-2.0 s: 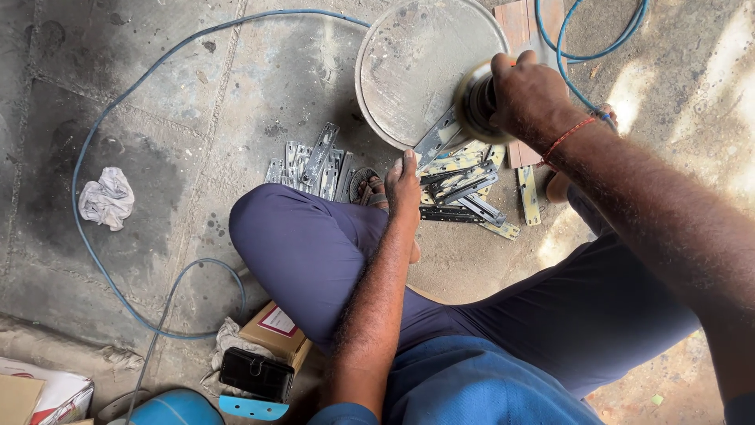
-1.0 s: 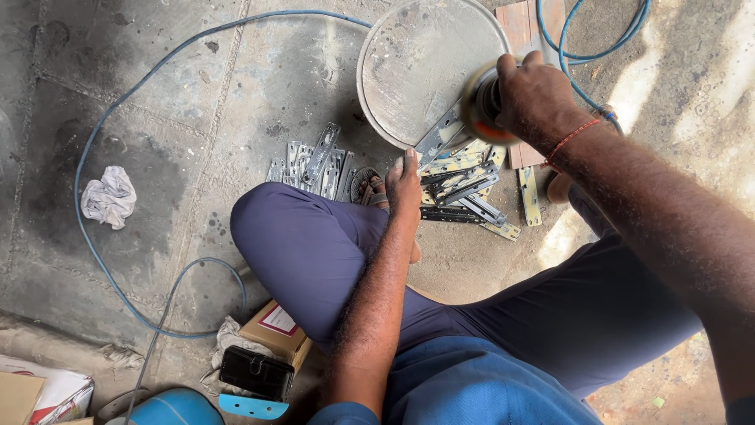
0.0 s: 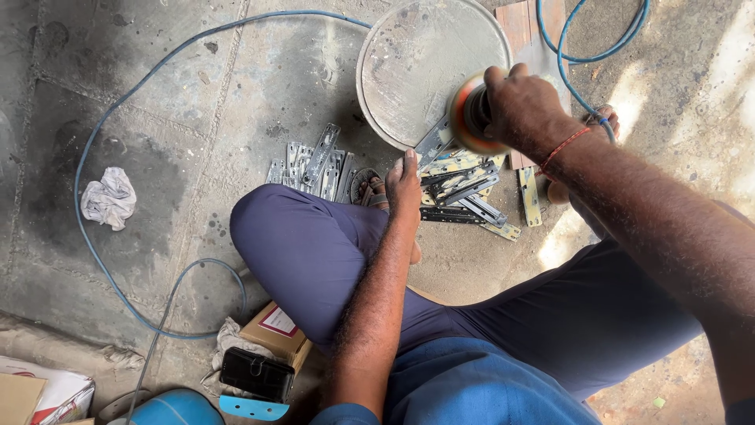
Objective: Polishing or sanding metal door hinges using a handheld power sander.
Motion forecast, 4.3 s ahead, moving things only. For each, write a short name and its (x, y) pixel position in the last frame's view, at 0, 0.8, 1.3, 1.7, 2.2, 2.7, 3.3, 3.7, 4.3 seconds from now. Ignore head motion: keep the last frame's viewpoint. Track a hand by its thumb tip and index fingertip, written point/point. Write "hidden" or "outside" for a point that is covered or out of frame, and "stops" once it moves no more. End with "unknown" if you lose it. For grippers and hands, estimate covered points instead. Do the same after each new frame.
orange-pad power sander: (483, 110) (466, 120) (474, 114) (459, 124) (483, 105) (466, 117) (459, 122) (449, 132) (458, 116)
gray metal hinge: (438, 137) (428, 145) (432, 144) (423, 152) (435, 136) (427, 143) (422, 149) (452, 90) (425, 148)
left hand: (408, 152)/(420, 157) (408, 152)/(420, 157) (410, 152)/(421, 154) (409, 151)/(418, 154) (408, 149)/(422, 156) (409, 149)/(420, 154) (406, 148)/(421, 156) (390, 147)/(417, 169) (415, 151)/(426, 161)
right hand: (488, 132)/(503, 79) (475, 138)/(485, 90) (483, 135)/(491, 84) (480, 135)/(476, 101) (487, 123)/(504, 73) (481, 133)/(481, 89) (476, 133)/(475, 98) (466, 153)/(462, 110) (476, 130)/(473, 87)

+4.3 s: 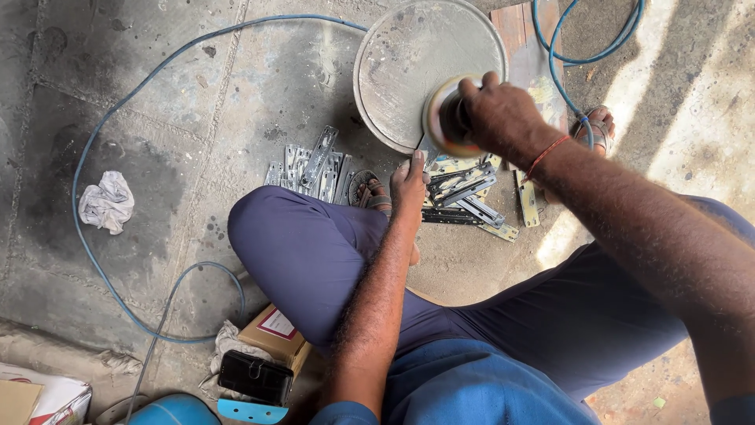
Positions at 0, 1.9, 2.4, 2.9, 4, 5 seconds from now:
orange-pad power sander: (459, 117) hidden hidden hidden (696, 68) (685, 36)
round wooden stool: (429, 76) (429, 76) (429, 76) (429, 76) (438, 21) (461, 50)
left hand: (417, 152)/(428, 162) (250, 202)/(259, 206) (237, 218)/(252, 208) (209, 160)/(207, 148) (431, 45)/(383, 30) (418, 63)/(395, 40)

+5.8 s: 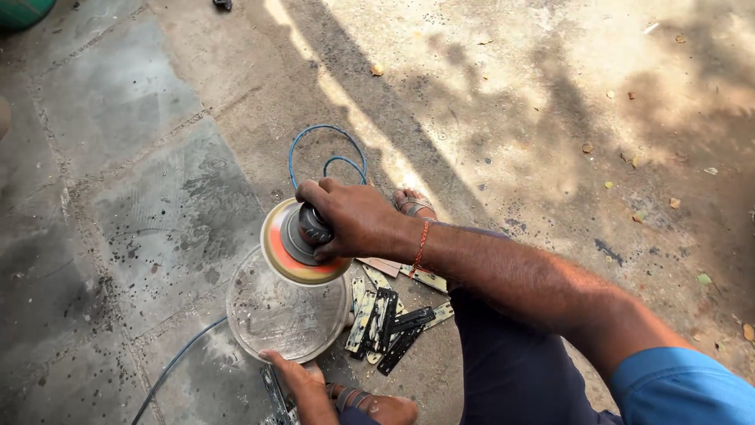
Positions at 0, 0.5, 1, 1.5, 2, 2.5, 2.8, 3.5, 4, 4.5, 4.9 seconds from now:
orange-pad power sander: (304, 236) (318, 235) (342, 245) (308, 251) (293, 245) (286, 298) (286, 313) (267, 307) (269, 298) (259, 306) (264, 318)
yellow-patched metal hinge: (412, 319) (412, 319) (412, 319) (391, 322) (287, 341) (283, 340) (289, 354) (287, 347) (280, 347) (280, 350) (284, 357)
right hand: (322, 260)/(302, 200) (332, 232)/(343, 217) (356, 246)/(374, 240) (328, 264)/(331, 229) (301, 254)/(298, 223) (302, 302)/(268, 268) (308, 319)/(275, 292) (291, 311)/(256, 283) (291, 300)/(256, 275) (281, 314)/(247, 285) (287, 321)/(251, 294)

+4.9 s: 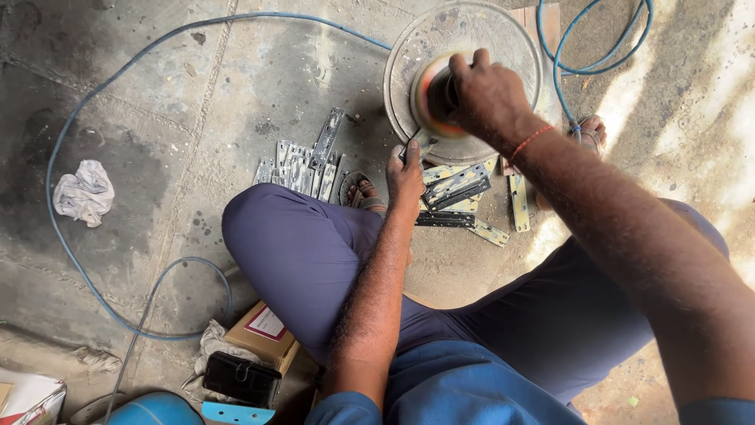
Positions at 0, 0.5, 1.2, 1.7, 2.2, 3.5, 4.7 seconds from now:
orange-pad power sander: (448, 94) (449, 97) (460, 86) (451, 100) (452, 119) (471, 117) (441, 116)
yellow-patched metal hinge: (422, 142) (421, 140) (425, 132) (418, 139) (416, 145) (426, 134) (407, 157)
left hand: (415, 142)/(420, 148) (415, 141)/(418, 147) (414, 142)/(419, 149) (416, 142)/(420, 150) (416, 144)/(422, 149) (417, 143)/(419, 149) (400, 156)/(398, 168)
right hand: (458, 119)/(467, 61) (454, 126)/(471, 66) (461, 113)/(483, 53) (455, 126)/(476, 69) (458, 140)/(471, 85) (473, 142)/(486, 85) (448, 128)/(463, 87)

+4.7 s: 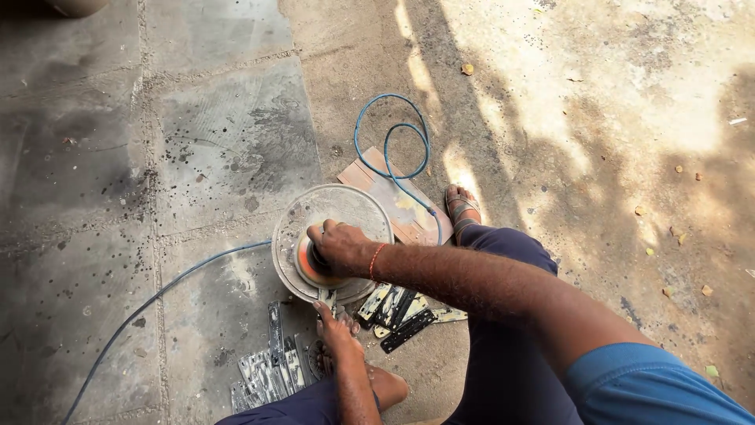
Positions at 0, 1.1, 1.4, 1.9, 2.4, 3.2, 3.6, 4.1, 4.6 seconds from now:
orange-pad power sander: (321, 257) (336, 261) (328, 261) (331, 274) (359, 250) (355, 245) (351, 250) (348, 245) (350, 242)
yellow-patched metal hinge: (326, 296) (319, 275) (324, 293) (316, 277) (320, 255) (333, 262) stops
left hand: (315, 302)/(327, 309) (315, 301)/(328, 306) (317, 301)/(333, 304) (316, 302)/(328, 302) (318, 285)/(336, 285) (331, 285)/(349, 290) stops
right hand: (332, 261)/(322, 230) (349, 272)/(335, 243) (340, 267)/(325, 238) (347, 285)/(324, 249) (369, 257)/(351, 229) (368, 256)/(352, 221) (368, 260)/(345, 225) (366, 256)/(344, 222) (366, 253)/(345, 220)

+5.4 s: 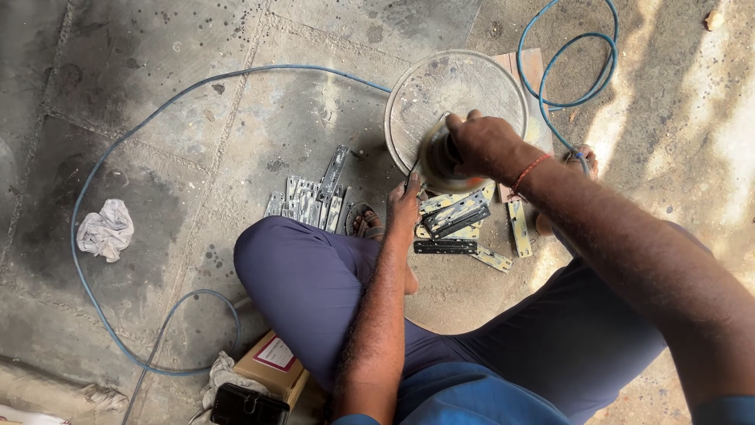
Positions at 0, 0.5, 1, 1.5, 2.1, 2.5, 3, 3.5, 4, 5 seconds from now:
orange-pad power sander: (451, 155) (471, 132) (464, 126) (448, 142) (443, 131) (441, 131) (443, 122) (442, 125) (429, 133) (426, 130)
left hand: (415, 173)/(426, 186) (416, 173)/(423, 182) (417, 174)/(424, 182) (415, 173)/(424, 183) (413, 174)/(423, 188) (413, 174)/(422, 189) (414, 175)/(422, 190) (407, 173)/(418, 185) (401, 172)/(418, 190) (400, 174)/(417, 186)
right hand: (462, 162)/(459, 120) (472, 150)/(485, 102) (467, 147)/(481, 98) (451, 156)/(459, 110) (441, 152)/(459, 109) (443, 154)/(453, 107) (450, 137)/(459, 94) (447, 138)/(459, 95) (435, 159)/(439, 116) (434, 150)/(439, 110)

